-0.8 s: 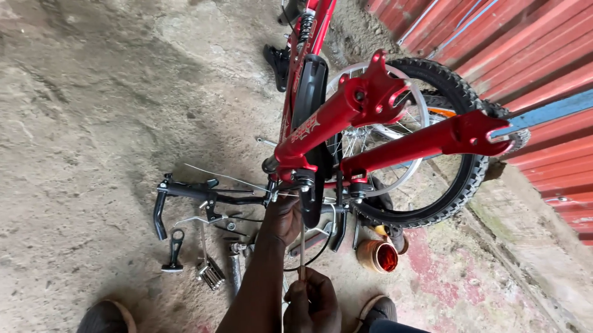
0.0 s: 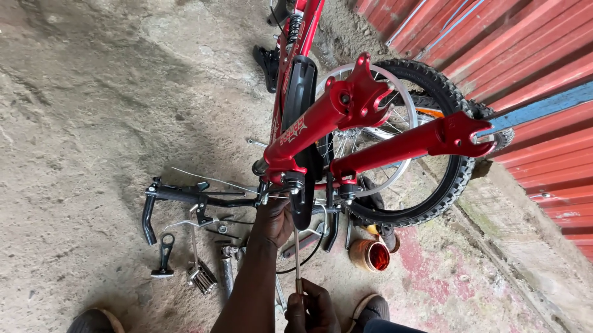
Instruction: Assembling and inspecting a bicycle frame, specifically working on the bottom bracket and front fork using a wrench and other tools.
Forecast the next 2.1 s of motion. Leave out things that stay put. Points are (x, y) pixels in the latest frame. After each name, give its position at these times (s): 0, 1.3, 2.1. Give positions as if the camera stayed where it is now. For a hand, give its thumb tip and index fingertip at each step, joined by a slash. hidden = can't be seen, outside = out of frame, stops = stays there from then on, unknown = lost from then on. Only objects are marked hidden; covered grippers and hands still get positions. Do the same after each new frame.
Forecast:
right hand: (295, 299)/(297, 288) (292, 301)/(301, 280) (299, 295)/(289, 279)

